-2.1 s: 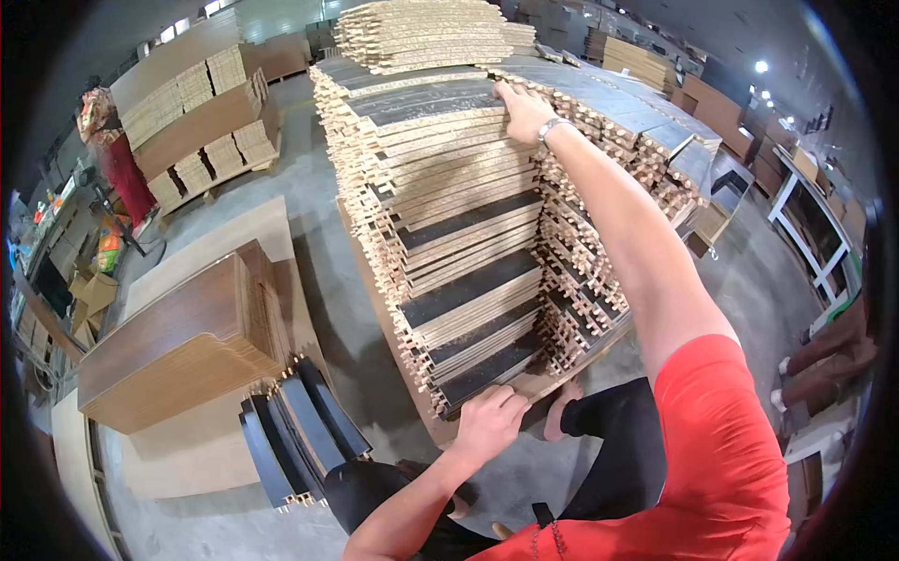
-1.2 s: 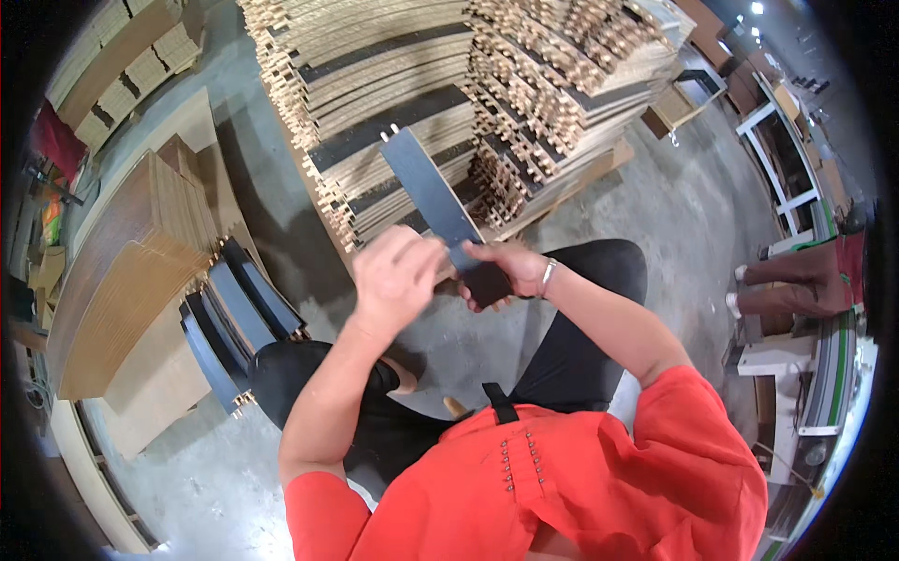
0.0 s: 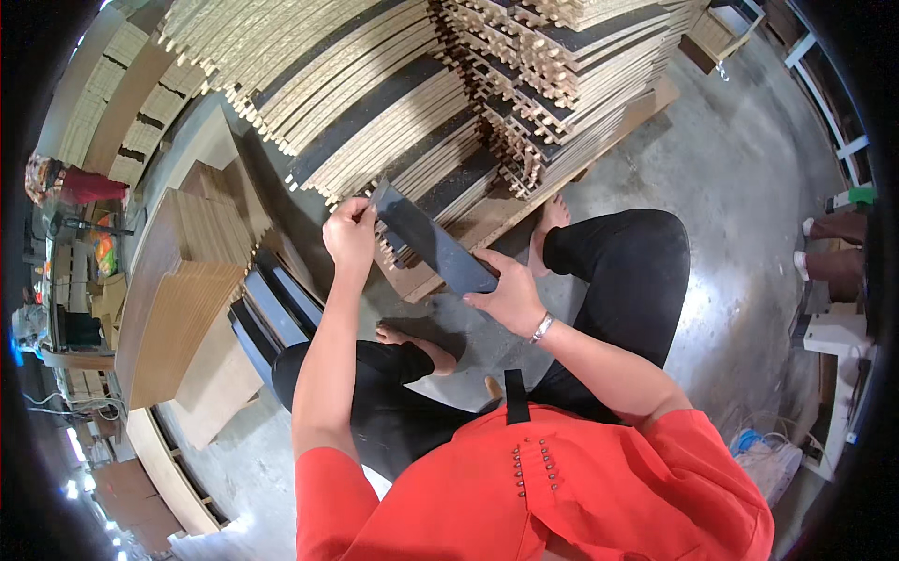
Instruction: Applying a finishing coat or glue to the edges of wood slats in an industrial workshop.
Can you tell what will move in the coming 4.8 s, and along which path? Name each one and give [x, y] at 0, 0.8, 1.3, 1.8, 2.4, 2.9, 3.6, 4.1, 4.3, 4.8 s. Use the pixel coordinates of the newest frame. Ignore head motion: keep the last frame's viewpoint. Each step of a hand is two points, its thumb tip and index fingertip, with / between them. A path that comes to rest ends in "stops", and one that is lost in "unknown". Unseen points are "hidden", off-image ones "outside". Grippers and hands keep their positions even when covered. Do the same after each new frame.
black wood slat with dowels: [433, 243] [442, 244] [439, 241] [443, 240] [441, 245] [439, 242] [442, 232] [487, 234] [721, 229] [653, 320]
small metal scraper blade: [379, 194] hidden hidden hidden hidden hidden hidden hidden [357, 208] [386, 217]
left hand: [370, 211]/[367, 207] [434, 247]/[439, 250] [481, 301]/[478, 304] [421, 231]/[423, 236] [406, 224]/[408, 225] [365, 196]/[370, 196] [457, 260]/[455, 265] [350, 215]/[346, 213] [352, 225]/[350, 223] [379, 231]/[375, 231]
right hand: [467, 294]/[478, 252] [521, 238]/[481, 266] [524, 236]/[482, 261] [478, 293]/[496, 257] [495, 264]/[480, 279] [494, 261]/[484, 275] [525, 231]/[484, 263] [560, 253]/[535, 290] [716, 323]/[685, 296] [630, 367]/[645, 375]

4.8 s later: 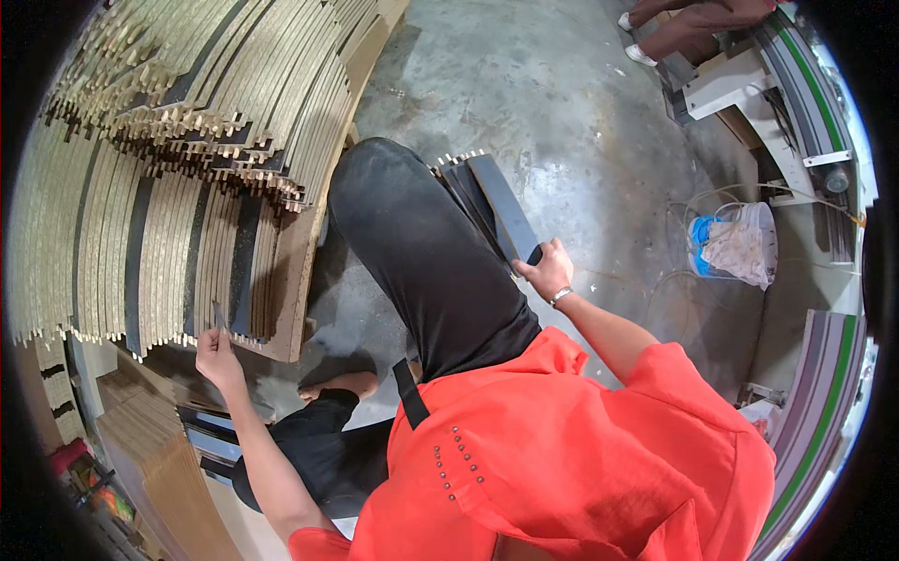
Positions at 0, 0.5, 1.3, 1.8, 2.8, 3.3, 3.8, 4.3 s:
black wood slat with dowels: hidden hidden hidden [34, 200] [242, 292] [246, 292] [237, 293] [237, 289]
small metal scraper blade: [218, 316] [220, 312] [225, 304] [201, 326] [188, 296] [188, 302] [295, 288] [224, 277]
left hand: [221, 331]/[220, 333] [223, 319]/[219, 318] [229, 317]/[224, 319] [208, 342]/[205, 343] [192, 308]/[191, 307] [209, 303]/[212, 305] [283, 309]/[286, 312] [223, 299]/[224, 298]
right hand: [516, 264]/[539, 258] [461, 110]/[460, 112] unknown

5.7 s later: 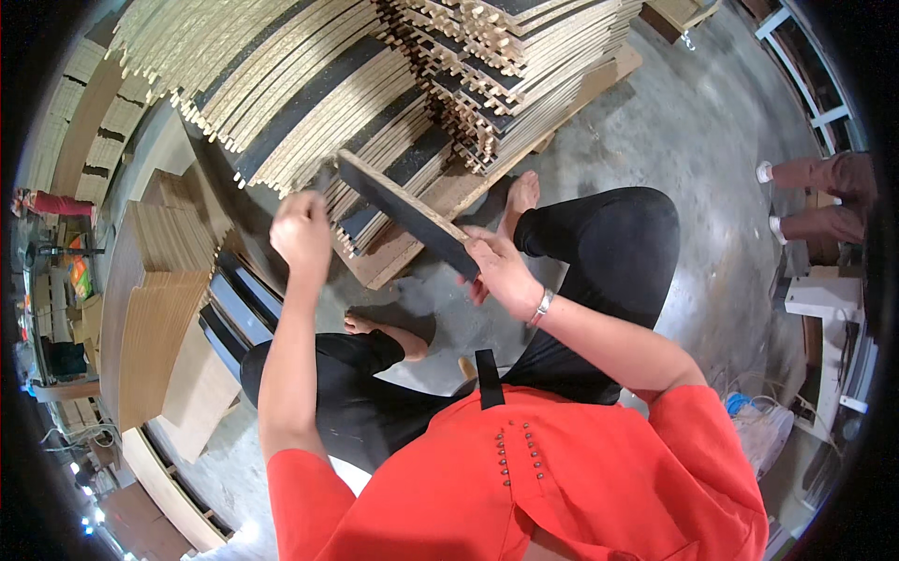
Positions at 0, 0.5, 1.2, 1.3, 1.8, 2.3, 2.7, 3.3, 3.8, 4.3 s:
black wood slat with dowels: [407, 213] [402, 229] [396, 223] [403, 229] [396, 228] [408, 224] [671, 180] [629, 288] hidden hidden
small metal scraper blade: [323, 180] [327, 169] [376, 189] [383, 192] [318, 170] [319, 187] [310, 206] [328, 224] [354, 234] hidden
left hand: [323, 202]/[320, 201] [323, 180]/[321, 181] [442, 260]/[441, 262] [373, 208]/[371, 212] [316, 184]/[318, 187] [306, 198]/[302, 203] [310, 219]/[304, 218] [320, 238]/[316, 235] [353, 229]/[347, 226] [352, 215]/[347, 212]
right hand: [469, 240]/[457, 251] [470, 250]/[449, 268] [486, 237]/[457, 266] [479, 235]/[452, 269] [473, 239]/[446, 273] [473, 240]/[450, 261] [708, 320]/[697, 276] [626, 336]/[635, 313] [670, 240]/[677, 222] [371, 11]/outside

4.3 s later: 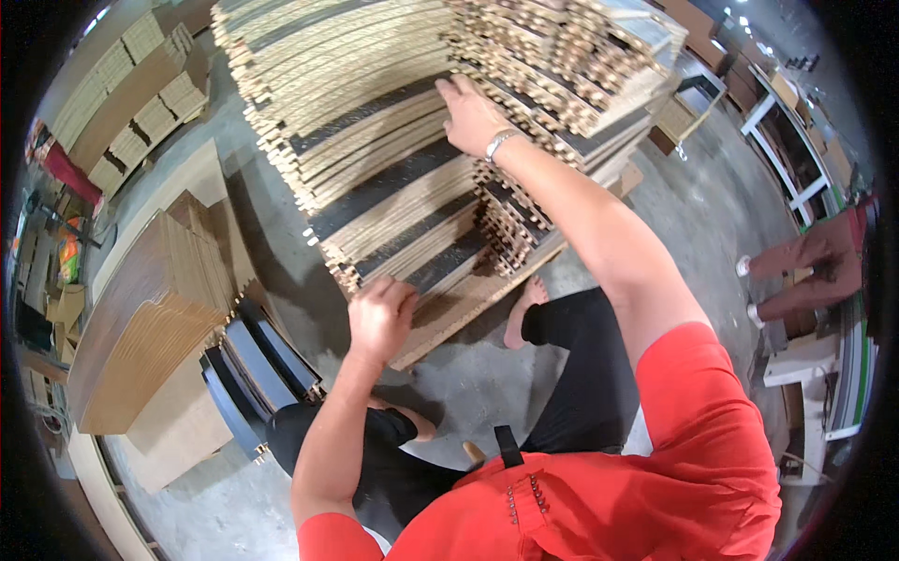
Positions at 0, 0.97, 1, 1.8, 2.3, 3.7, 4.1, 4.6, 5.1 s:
black wood slat with dowels: hidden [347, 33] [344, 41] [449, 310] [457, 306] [453, 296] [451, 301] [456, 309] [449, 310]
left hand: [412, 299]/[408, 294] [414, 298]/[409, 298] [407, 299]/[403, 298] [377, 284]/[374, 277] [443, 305]/[444, 307] [409, 265]/[411, 267] [396, 298]/[396, 297] [416, 282]/[418, 282] [413, 285]/[414, 287]
right hand: [454, 117]/[442, 85] [438, 35]/[426, 1] [440, 49]/[435, 15] [484, 352]/[481, 332] [506, 309]/[484, 326] [476, 351]/[494, 320] [486, 330]/[468, 330] [494, 325]/[471, 339] [497, 321]/[469, 335]

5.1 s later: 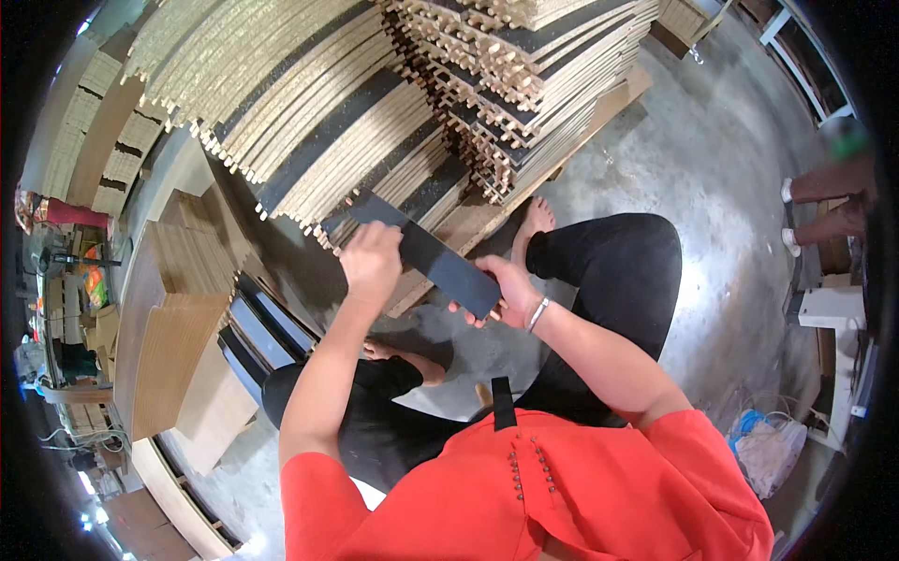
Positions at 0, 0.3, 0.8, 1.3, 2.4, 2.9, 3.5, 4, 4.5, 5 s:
black wood slat with dowels: [424, 251] [427, 249] [421, 247] [594, 164] [635, 297] hidden hidden hidden hidden hidden
black wood slat with dowels: hidden hidden hidden hidden hidden hidden outside [285, 32] [421, 223] [422, 243]
small metal scraper blade: hidden hidden hidden [389, 275] [379, 284] [418, 271] [429, 264] [374, 258] [343, 236] hidden
left hand: [383, 230]/[385, 232] [411, 248]/[410, 251] [463, 294]/[461, 295] [380, 288]/[381, 290] [380, 298]/[380, 300] [413, 287]/[412, 286] [425, 287]/[420, 287] [372, 279]/[373, 282] [343, 255]/[344, 258] [399, 234]/[400, 235]
right hand: [479, 258]/[450, 276] [507, 224]/[463, 255] [505, 221]/[461, 252] [640, 309]/[616, 269] [644, 319]/[658, 315] [499, 116]/[488, 91] outside [405, 36]/outside [473, 276]/[491, 237] [463, 300]/[477, 256]

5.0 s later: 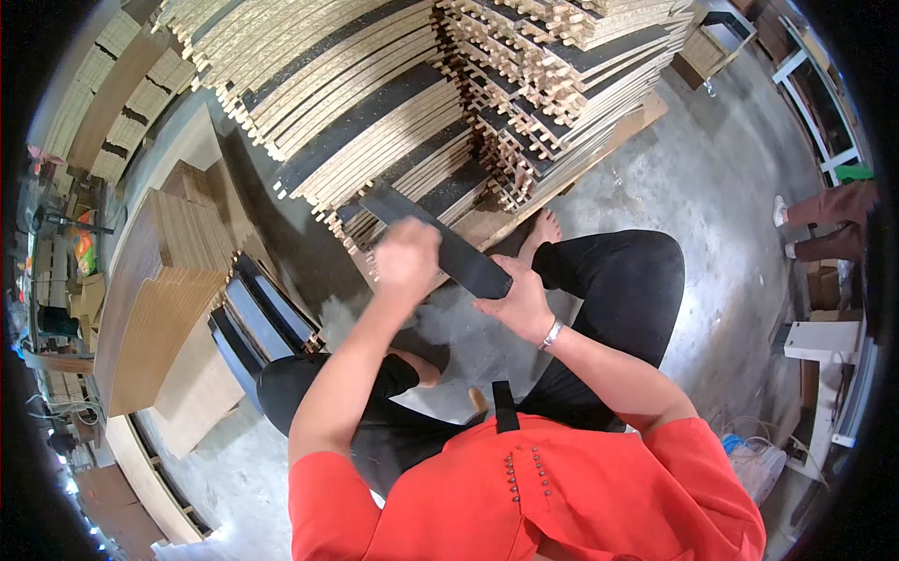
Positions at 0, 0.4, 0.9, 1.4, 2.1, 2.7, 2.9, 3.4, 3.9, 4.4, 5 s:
black wood slat with dowels: [440, 243] [444, 243] [441, 243] [445, 244] [449, 245] [436, 249] [441, 254] [447, 254] [441, 250] [444, 245] [652, 220]
small metal scraper blade: hidden hidden hidden hidden hidden hidden [374, 185] [431, 226] [494, 272] [427, 265] [357, 258]
left hand: [417, 231]/[418, 233] [446, 256]/[444, 260] [479, 281]/[479, 285] [489, 283]/[489, 284] [424, 228]/[424, 230] [447, 274]/[450, 275] [375, 201]/[374, 199] [378, 209]/[381, 212] [458, 273]/[460, 275] [462, 267]/[461, 271] [357, 269]/[359, 268]
right hand: [476, 303]/[493, 261] [511, 253]/[495, 269] [537, 239]/[495, 264] [541, 237]/[501, 258] [501, 264]/[493, 260] [498, 278]/[480, 301] [500, 276]/[487, 299] [506, 273]/[493, 291] [510, 269]/[492, 292] [527, 244]/[482, 280] [720, 341]/[683, 316]

